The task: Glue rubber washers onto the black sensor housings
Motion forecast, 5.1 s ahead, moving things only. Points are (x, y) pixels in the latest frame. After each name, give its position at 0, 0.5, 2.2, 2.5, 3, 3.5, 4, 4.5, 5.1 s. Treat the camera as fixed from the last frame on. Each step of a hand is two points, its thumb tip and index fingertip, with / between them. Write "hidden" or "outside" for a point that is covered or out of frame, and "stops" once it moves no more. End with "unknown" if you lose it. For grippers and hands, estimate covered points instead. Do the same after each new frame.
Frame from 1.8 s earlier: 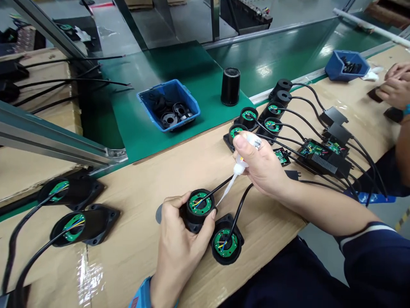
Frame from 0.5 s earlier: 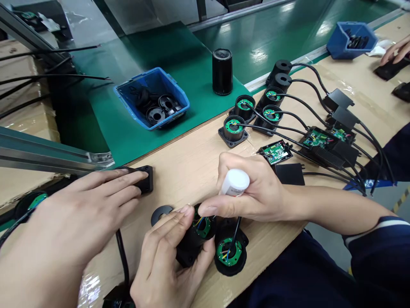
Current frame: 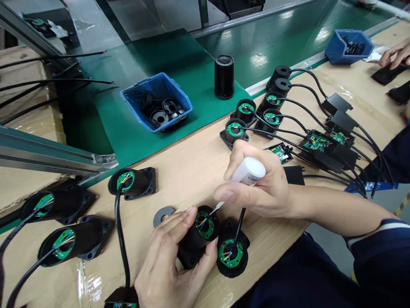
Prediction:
small white glue bottle: (243, 175) (232, 189) (203, 98) stops
black sensor housing with cable: (201, 232) (200, 233) (206, 202) stops
slotted black rubber washer: hidden hidden (166, 255) (172, 247) (217, 273) (211, 283) (235, 257) (233, 251) (229, 253)
left hand: (206, 230)/(197, 212) (205, 232)/(195, 213) (142, 287)/(142, 269) (173, 261)/(173, 249) (246, 270)/(219, 284) (215, 294)/(205, 281) (238, 268)/(231, 235) (230, 270)/(239, 234) (219, 253)/(229, 232)
right hand: (203, 206)/(240, 192) (191, 224)/(227, 198) (195, 106)/(199, 91) (207, 115)/(206, 95) (242, 235)/(240, 219) (252, 237)/(248, 225) (253, 237)/(249, 226) (259, 301)/(248, 265) (244, 281)/(254, 262)

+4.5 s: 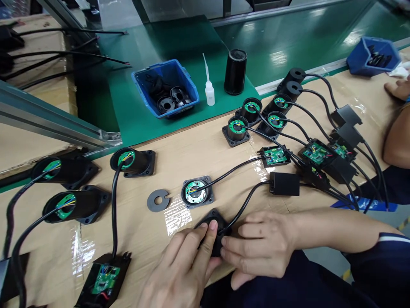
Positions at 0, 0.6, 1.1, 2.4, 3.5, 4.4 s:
slotted black rubber washer: (213, 240) (210, 241) (210, 239) (211, 237) (211, 239) (209, 229)
slotted black rubber washer: (158, 200) (158, 200) (158, 201) (177, 223) (176, 201) (194, 200)
left hand: (208, 256)/(222, 226) (201, 239)/(213, 222) (156, 213)/(155, 204) (184, 226)/(177, 224) (175, 206)/(168, 177) (186, 212)/(207, 190)
right hand: (229, 287)/(225, 254) (218, 267)/(231, 253) (218, 267)/(231, 254) (224, 260)/(228, 255) (232, 261)/(240, 255) (210, 255)/(203, 215)

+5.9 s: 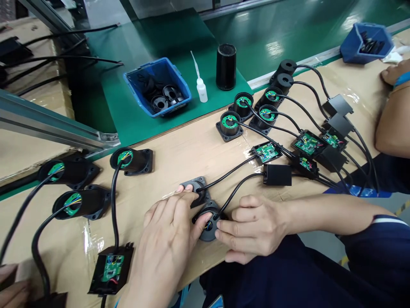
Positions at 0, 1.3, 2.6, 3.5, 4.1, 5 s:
right hand: (225, 258)/(219, 234) (222, 245)/(228, 241) (220, 242)/(226, 229) (222, 229)/(227, 225) (221, 227)/(234, 230) (222, 240)/(222, 229)

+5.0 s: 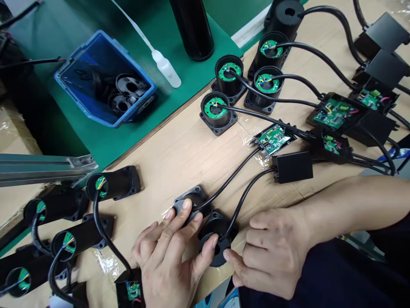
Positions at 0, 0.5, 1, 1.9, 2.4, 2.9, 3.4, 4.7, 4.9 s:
left hand: (209, 230)/(200, 219) (210, 232)/(200, 219) (208, 232)/(199, 223) (204, 235)/(197, 223) (189, 237)/(193, 223) (191, 237)/(196, 224) (198, 241)/(194, 225) (202, 237)/(198, 226) (204, 235)/(198, 225)
right hand: (232, 270)/(231, 253) (234, 253)/(233, 249) (232, 256)/(234, 250) (234, 258)/(234, 250) (233, 261)/(234, 252) (230, 254)/(244, 254) (229, 251)/(241, 250) (231, 257)/(238, 253) (233, 259)/(232, 254)

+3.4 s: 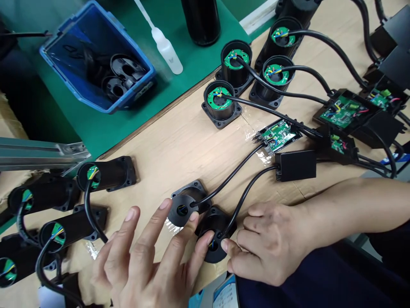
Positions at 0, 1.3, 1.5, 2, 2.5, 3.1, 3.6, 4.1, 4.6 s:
black sensor housing with cable: (215, 234) (214, 238) (212, 240) (210, 246) (211, 240) (212, 240) stops
slotted black rubber washer: (213, 243) (213, 245) (211, 246) (211, 252) (211, 247) stops
left hand: (195, 237)/(191, 221) (200, 233)/(196, 222) (201, 231)/(196, 221) (204, 243)/(201, 222) (210, 255)/(212, 238) (199, 253)/(224, 245) (204, 252)/(221, 243) (208, 254)/(218, 246) (214, 255)/(216, 239)
right hand: (228, 248)/(240, 248) (229, 254)/(237, 250) (231, 256)/(230, 252) (228, 254)/(228, 252) (230, 252)/(227, 251) (228, 237)/(226, 224) (226, 240)/(228, 231) (234, 285)/(226, 252) (227, 269)/(233, 247)

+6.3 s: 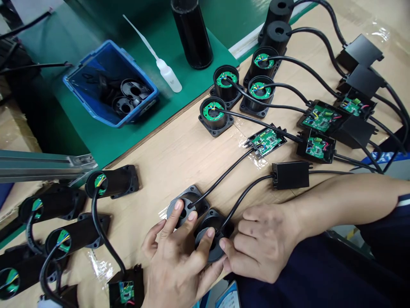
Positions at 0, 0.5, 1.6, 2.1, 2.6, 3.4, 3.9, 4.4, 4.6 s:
slotted black rubber washer: (211, 243) (210, 244) (209, 246) (208, 246) (208, 245) (210, 244) (211, 244) (214, 263) (213, 265)
left hand: (221, 251)/(214, 236) (225, 251)/(213, 236) (220, 251)/(212, 238) (191, 240)/(183, 228) (193, 218)/(181, 217) (213, 251)/(212, 254) (217, 249)/(213, 251) (218, 253)/(210, 261) (223, 283)/(209, 260)
right hand: (222, 259)/(230, 244) (230, 276)/(235, 263) (237, 260)/(222, 251) (236, 259)/(223, 251) (236, 259)/(224, 251) (236, 265)/(226, 249) (232, 262)/(225, 251) (233, 250)/(245, 242) (233, 251)/(243, 240)

